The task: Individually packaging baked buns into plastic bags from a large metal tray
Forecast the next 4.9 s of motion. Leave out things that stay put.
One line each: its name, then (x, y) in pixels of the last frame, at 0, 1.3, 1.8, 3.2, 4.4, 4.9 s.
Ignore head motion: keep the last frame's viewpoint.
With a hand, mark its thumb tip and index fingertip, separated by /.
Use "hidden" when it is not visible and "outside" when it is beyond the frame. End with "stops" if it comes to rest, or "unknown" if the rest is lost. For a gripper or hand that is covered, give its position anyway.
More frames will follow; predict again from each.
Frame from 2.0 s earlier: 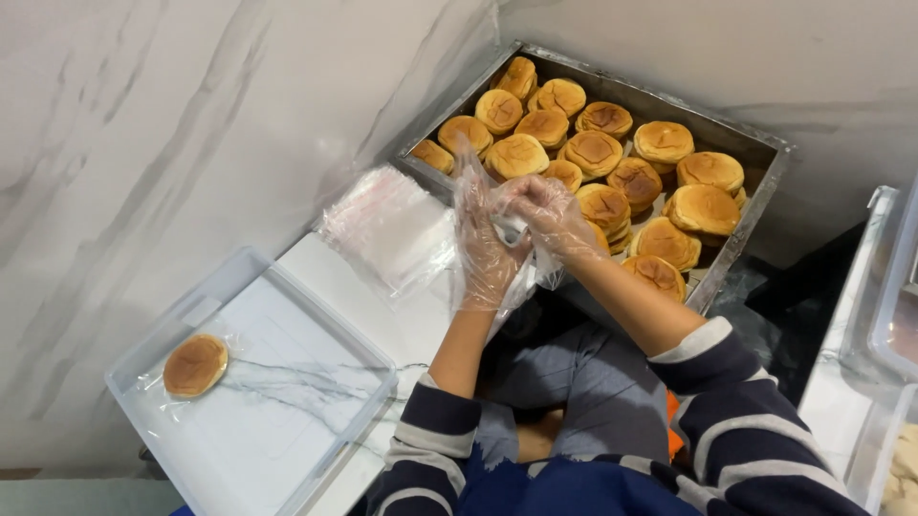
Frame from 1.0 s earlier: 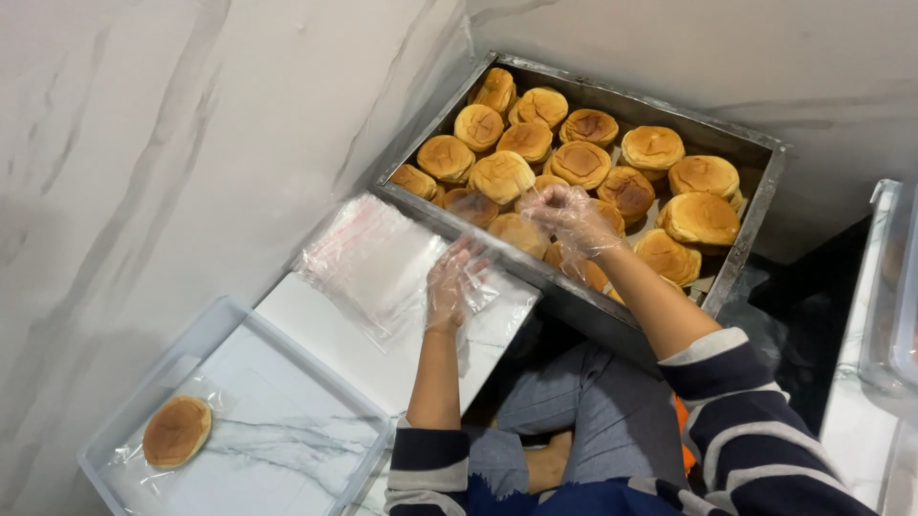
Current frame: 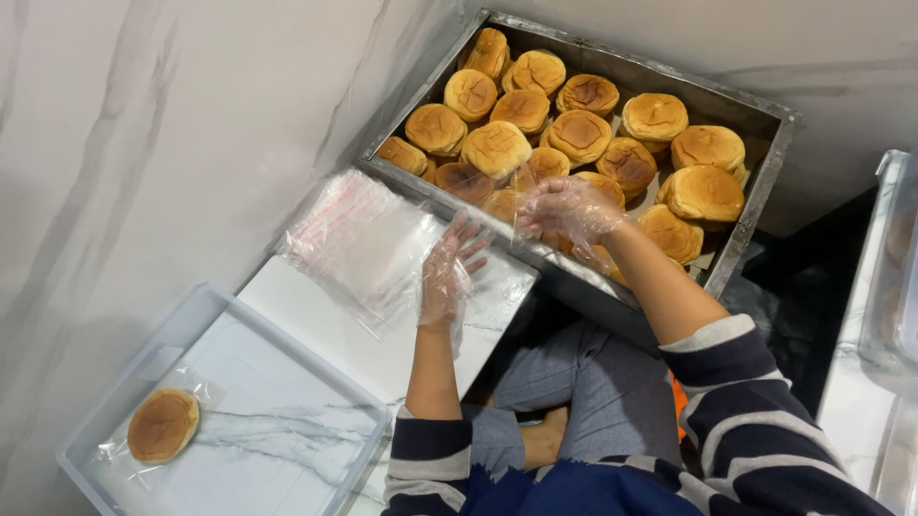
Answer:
clear plastic bag: (495, 218) (496, 225) (501, 231) (500, 265) (470, 250) (476, 252)
left hand: (453, 238)/(461, 219) (450, 239)/(465, 218) (424, 238)/(437, 211) (441, 237)/(465, 214) (390, 244)/(404, 233) (397, 243)/(412, 232)
right hand: (530, 204)/(535, 196) (594, 243)/(516, 207) (536, 205)/(505, 210) (510, 247)/(478, 230) (619, 144)/(617, 125) (567, 161)/(566, 159)

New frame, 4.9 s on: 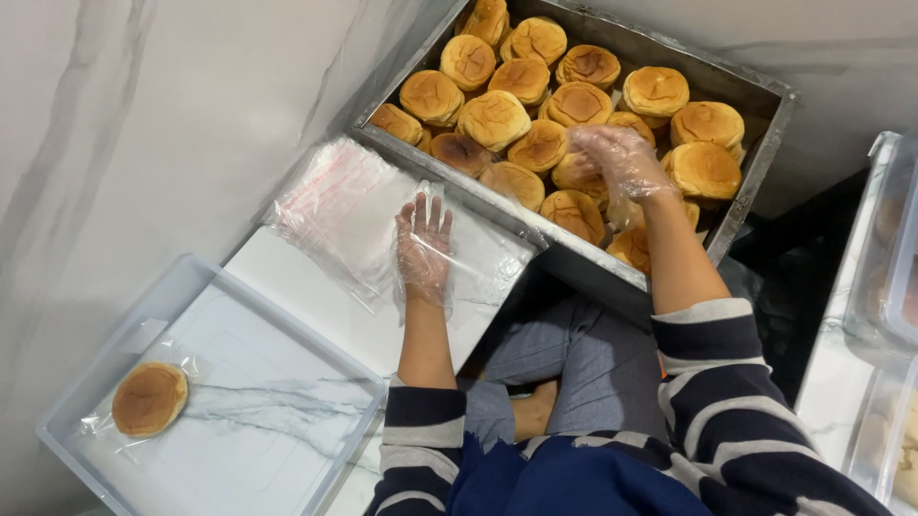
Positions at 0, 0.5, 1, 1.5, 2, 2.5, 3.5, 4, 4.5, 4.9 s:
golden baked bun: (579, 172) (579, 172) (579, 172) (579, 172) (579, 172) (579, 172) (606, 155) (593, 144) (545, 185) (537, 192)
right hand: (571, 135)/(570, 134) (522, 185)/(518, 190) (523, 186)/(520, 185) (506, 195)/(507, 193) (505, 183)/(489, 197) (622, 147)/(615, 149) (604, 169)/(609, 141) (601, 136)/(606, 122) (555, 176)/(551, 162) (549, 183)/(542, 167)

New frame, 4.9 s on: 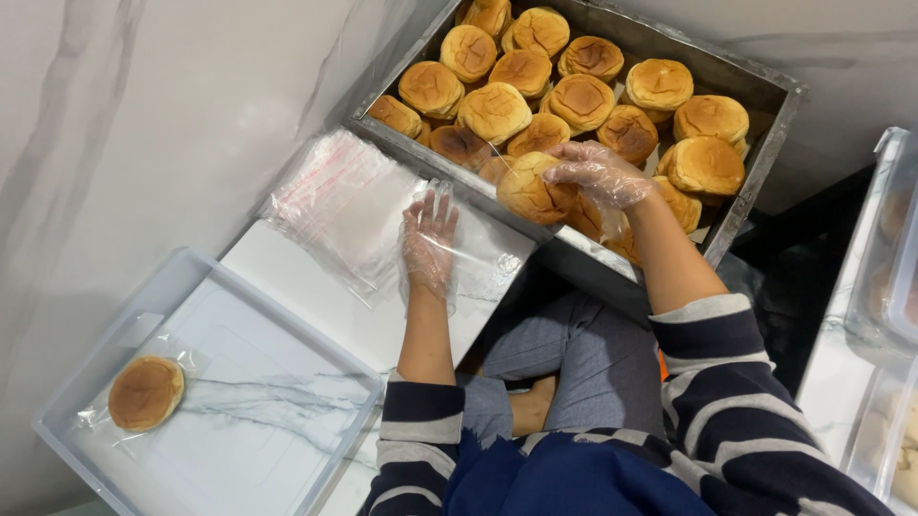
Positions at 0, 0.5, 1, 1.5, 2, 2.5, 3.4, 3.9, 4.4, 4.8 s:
clear plastic bag: (476, 219) (475, 220) (480, 217) (478, 218) (484, 219) (485, 217) (485, 236) (479, 232) (468, 220) (471, 217)
golden baked bun: (536, 188) (597, 148) (599, 166) stops
left hand: (400, 213)/(419, 207) (399, 212)/(417, 205) (400, 214)/(419, 206) (399, 215)/(416, 198) (400, 212)/(417, 191) (409, 204)/(431, 184) (427, 204)/(439, 178) (415, 207)/(436, 205) (395, 210)/(412, 210) (396, 210)/(413, 210)
right hand: (549, 178)/(542, 163) (607, 140)/(616, 129) (539, 169)/(528, 166) (512, 191)/(503, 189) (508, 167)/(481, 175) (522, 188)/(486, 156) (499, 209)/(467, 198) (504, 204)/(467, 204) (597, 120)/(598, 104) (603, 158)/(616, 155)

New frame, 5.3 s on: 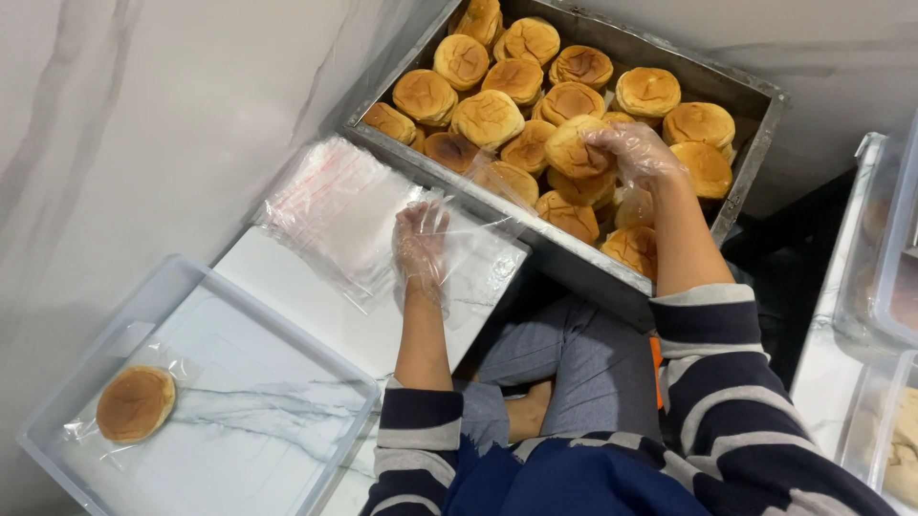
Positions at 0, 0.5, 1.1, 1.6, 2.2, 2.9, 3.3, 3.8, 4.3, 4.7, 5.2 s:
clear plastic bag: (468, 222) (483, 229) (488, 228) (480, 231) (481, 225) (450, 200) (474, 209) (470, 231) stops
golden baked bun: (579, 146) (540, 193) (501, 202) (486, 219) (483, 230) (441, 217) (472, 224) (471, 236) (479, 241) stops
left hand: (393, 215)/(410, 214) (412, 214)/(431, 210) (423, 208)/(449, 190) (431, 211)/(459, 201) (431, 210)/(459, 199) (401, 214)/(399, 197) (417, 222)/(423, 208) (423, 231)/(427, 232) (432, 233)/(429, 235) (422, 239)/(418, 243) (418, 234)/(417, 239)
right hand: (585, 139)/(591, 136) (548, 167)/(541, 169) (526, 190)/(522, 187) (515, 217)/(503, 201) (507, 221)/(508, 213) (499, 198)/(494, 193) (514, 176)/(522, 179) (514, 202)/(519, 200) (519, 206)/(520, 202) (521, 207)/(523, 214) (521, 226)/(510, 210)

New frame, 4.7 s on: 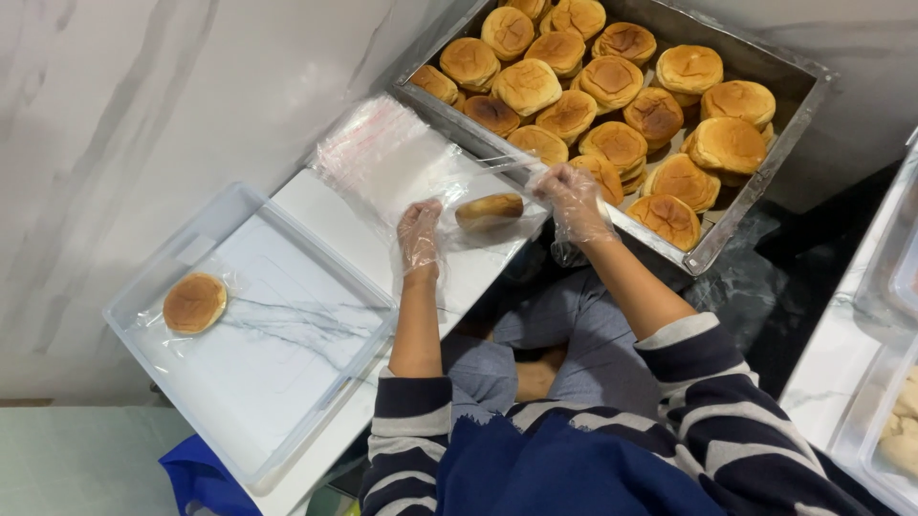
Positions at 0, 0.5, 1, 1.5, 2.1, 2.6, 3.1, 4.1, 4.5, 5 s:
clear plastic bag: (488, 204) (486, 206) (488, 205) (486, 208) (377, 243) (160, 298) (163, 305) stops
golden baked bun: (489, 212) (487, 210) (489, 208) (486, 208) (375, 243) (164, 300) stops
left hand: (435, 205)/(431, 209) (431, 198)/(429, 203) (448, 215)/(459, 189) (445, 204)/(444, 208) (303, 218)/(321, 226) (84, 322)/(91, 315) (117, 324)/(55, 332) (282, 140)/(241, 122) (339, 181)/(324, 167) (408, 240)/(385, 221)
right hand: (534, 180)/(536, 187) (532, 199)/(522, 182) (529, 193)/(524, 180) (535, 194)/(533, 188) (442, 188)/(445, 205) (453, 194)/(452, 199) (454, 195)/(453, 197) (441, 172)/(440, 164) (445, 173)/(441, 172) (436, 171)/(439, 170)

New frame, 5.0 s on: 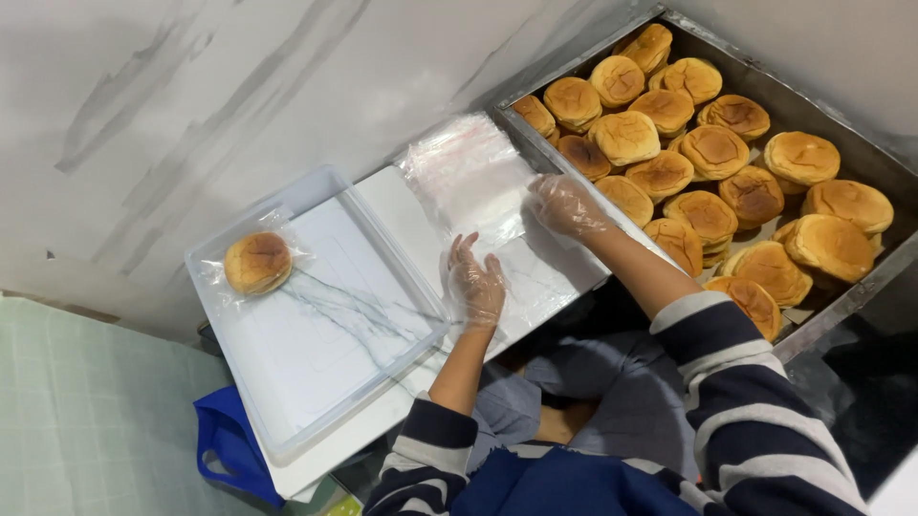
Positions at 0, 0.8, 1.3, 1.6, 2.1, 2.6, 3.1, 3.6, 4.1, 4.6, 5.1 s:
clear plastic bag: (470, 179) (481, 183) (478, 179) (480, 180) (473, 179) (473, 179) (473, 179) (467, 184) (474, 179) (534, 160) (594, 152)
left hand: (492, 258)/(477, 235) (488, 258)/(461, 232) (485, 255)/(464, 229) (482, 254)/(456, 229) (477, 255)/(444, 224) (477, 255)/(446, 226) (476, 255)/(443, 226) (474, 257)/(439, 229) (491, 256)/(474, 223) (500, 257)/(479, 231) (497, 259)/(473, 232)
right hand: (535, 202)/(538, 202) (532, 179)/(533, 180) (535, 194)/(539, 189) (535, 205)/(541, 202) (512, 220)/(512, 207) (510, 222)/(508, 209) (511, 215)/(514, 209) (497, 213)/(502, 206) (511, 188)/(517, 190) (602, 136)/(597, 151) (679, 129)/(680, 139)

